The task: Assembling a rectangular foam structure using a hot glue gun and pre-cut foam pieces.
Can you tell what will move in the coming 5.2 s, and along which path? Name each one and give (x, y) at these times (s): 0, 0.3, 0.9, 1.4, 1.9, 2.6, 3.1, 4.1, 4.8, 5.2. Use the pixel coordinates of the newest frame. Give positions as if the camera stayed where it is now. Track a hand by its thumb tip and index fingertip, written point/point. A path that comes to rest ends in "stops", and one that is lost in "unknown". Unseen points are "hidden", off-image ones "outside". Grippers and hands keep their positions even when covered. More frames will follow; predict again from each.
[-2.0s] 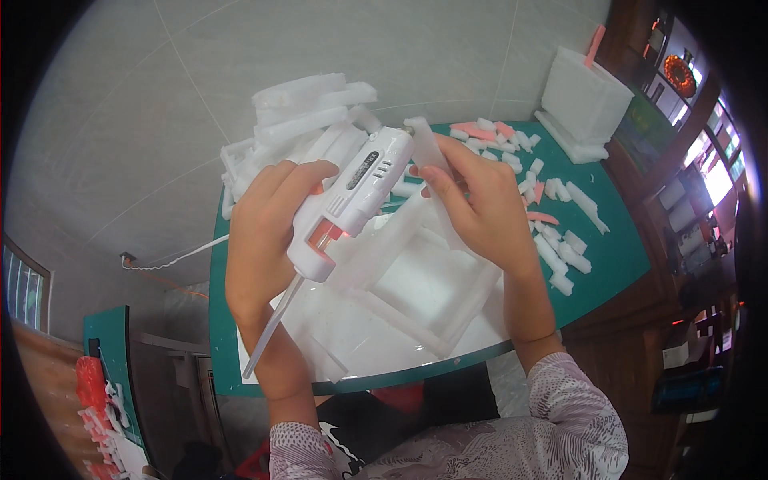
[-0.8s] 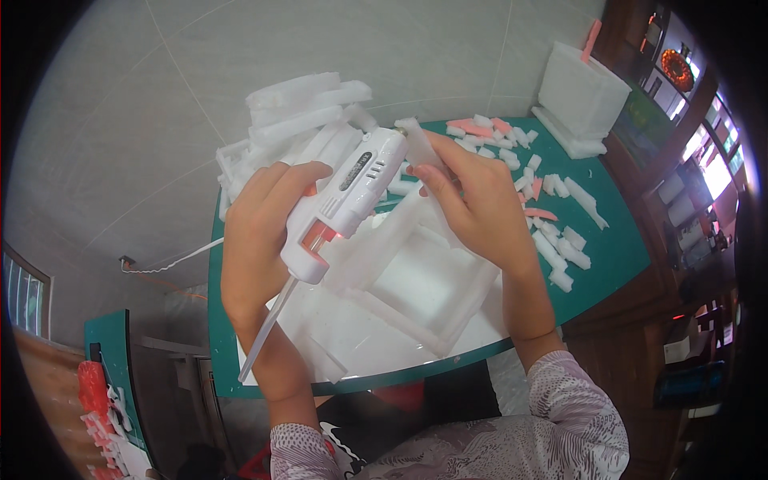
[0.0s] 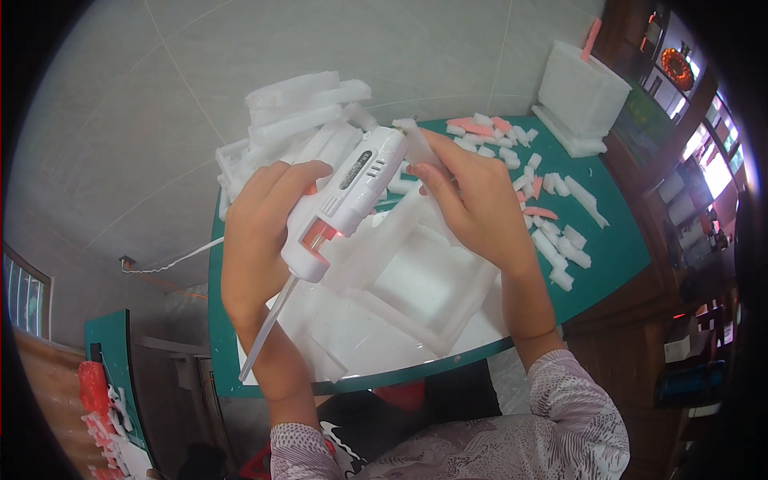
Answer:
white hot glue gun: (340, 201) (340, 200) (339, 199) (339, 199) (337, 200) (340, 201) (303, 181) (347, 202) (355, 209) (355, 210)
long white foam strip: (430, 167) (428, 167) (427, 169) (427, 169) (426, 170) (430, 170) (429, 169) (489, 154) (475, 162) (475, 161)
right hand: (422, 170)/(412, 136) (420, 171)/(412, 135) (418, 171)/(412, 133) (416, 172)/(411, 134) (415, 174)/(411, 138) (415, 175)/(412, 143) (423, 171)/(411, 145) (444, 159)/(459, 139) (433, 162)/(456, 141) (437, 163)/(458, 139)

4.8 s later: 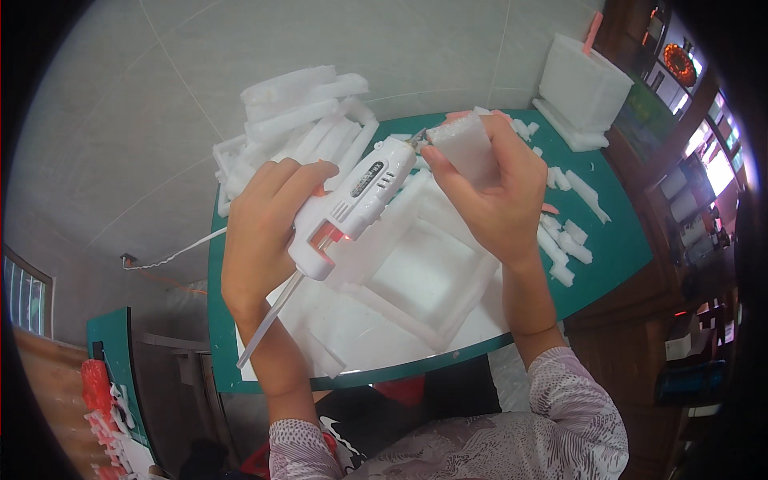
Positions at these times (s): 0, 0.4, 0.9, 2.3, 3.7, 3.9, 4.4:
white hot glue gun: (350, 205) (351, 206) (346, 205) (335, 201) stops
long white foam strip: (472, 156) (472, 155) (485, 144) (508, 108) (459, 154) stops
left hand: (336, 223)/(330, 175) (340, 225)/(333, 177) (338, 226)/(327, 176) (328, 222)/(318, 174) (336, 222)/(317, 165) stops
right hand: (429, 157)/(453, 135) (434, 158)/(454, 133) (444, 141)/(461, 130) (480, 101)/(493, 100) (427, 178)/(430, 135) stops

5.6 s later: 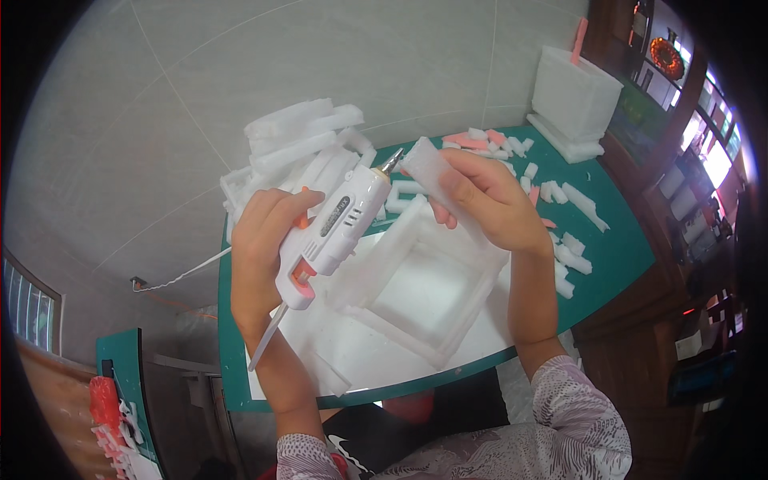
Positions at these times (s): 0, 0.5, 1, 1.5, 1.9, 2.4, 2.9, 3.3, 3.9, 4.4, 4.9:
white hot glue gun: (329, 232) (324, 232) (332, 234) (329, 233) (329, 232) (329, 241) (332, 241) (333, 242) (309, 250) (300, 230) (299, 228)
long white foam strip: (450, 197) (449, 198) (447, 200) (446, 204) (445, 207) (455, 201) (450, 206) (451, 205) (436, 207) (445, 190) (455, 195)
left hand: (335, 247)/(312, 201) (331, 247)/(310, 201) (329, 249)/(314, 201) (328, 247)/(314, 200) (328, 246)/(312, 201) (333, 250)/(316, 207) (328, 255)/(317, 208) (332, 258)/(317, 209) (316, 247)/(310, 224) (304, 244)/(301, 219) (302, 242)/(301, 215)

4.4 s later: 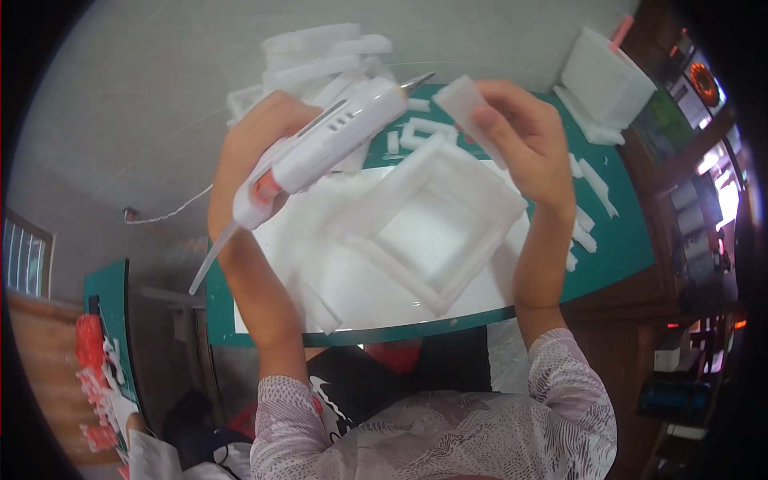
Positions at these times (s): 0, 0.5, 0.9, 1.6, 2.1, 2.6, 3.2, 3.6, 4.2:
white hot glue gun: (317, 146) (315, 145) (314, 152) (334, 147) (340, 153) (338, 153) (338, 154) (342, 164) (351, 179)
long white foam strip: (479, 127) (487, 134) (492, 134) (469, 152) (465, 157) (463, 157) (463, 155) (471, 144) (471, 138)
left hand: (319, 162)/(319, 135) (315, 161)/(320, 130) (317, 166)/(327, 134) (344, 158)/(342, 129) (350, 157)/(346, 138) (345, 160)/(335, 143) (340, 158)/(330, 150) (349, 180)/(354, 149) (343, 190)/(351, 168)
right hand: (466, 117)/(455, 102) (477, 117)/(462, 98) (495, 98)/(474, 87) (479, 100)/(441, 101) (472, 106)/(437, 105) (467, 107)/(433, 106) (470, 107)/(434, 103) (486, 85)/(449, 85) (491, 78)/(454, 74)

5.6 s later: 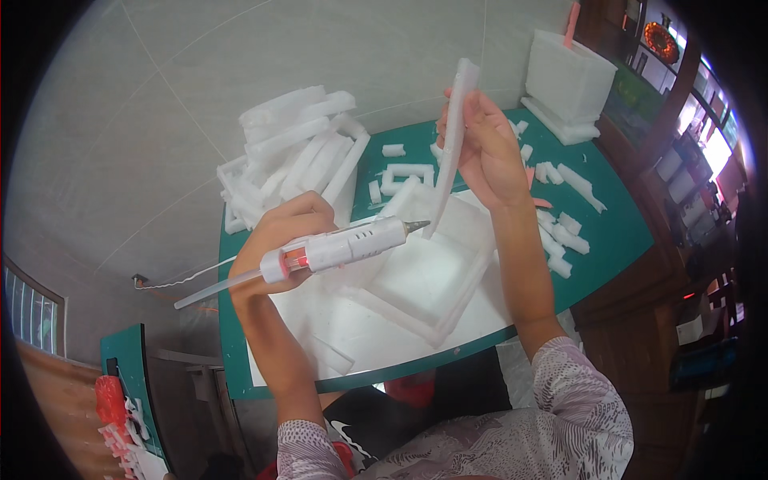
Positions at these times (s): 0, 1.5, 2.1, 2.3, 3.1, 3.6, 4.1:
white hot glue gun: (334, 247) (259, 246) (288, 268) (292, 274) (296, 282) (283, 292) (283, 292)
long white foam strip: (451, 152) (404, 207) (380, 289) (385, 296) (389, 294) stops
left hand: (327, 259)/(333, 244) (258, 269)/(251, 252) (283, 296)/(271, 280) (286, 301)/(273, 284) (273, 314)/(273, 293) (335, 282)/(331, 257) (339, 279)/(336, 255)
right hand: (474, 95)/(443, 89) (410, 149)/(385, 148) (340, 274)/(349, 253) (349, 286)/(359, 262) (356, 286)/(360, 264) (366, 279)/(369, 261) (370, 279)/(374, 262)

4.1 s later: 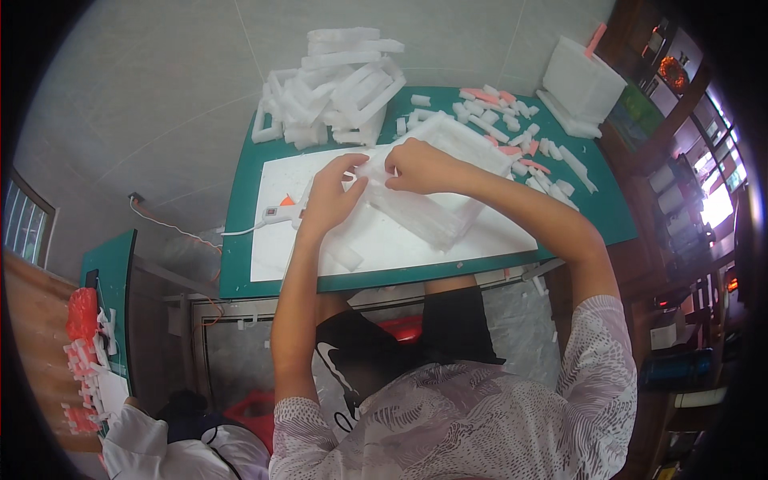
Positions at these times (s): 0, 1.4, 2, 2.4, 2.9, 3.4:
left hand: (363, 181)/(365, 160) (377, 173)/(367, 158) (377, 174)/(368, 159) (375, 173)/(369, 159) (373, 174)/(368, 158) (425, 226)/(439, 214)
right hand: (392, 185)/(396, 175) (448, 230)/(438, 211) (450, 233)/(443, 217) (451, 237)/(444, 216) (450, 243)/(447, 215) (467, 248)/(469, 218)

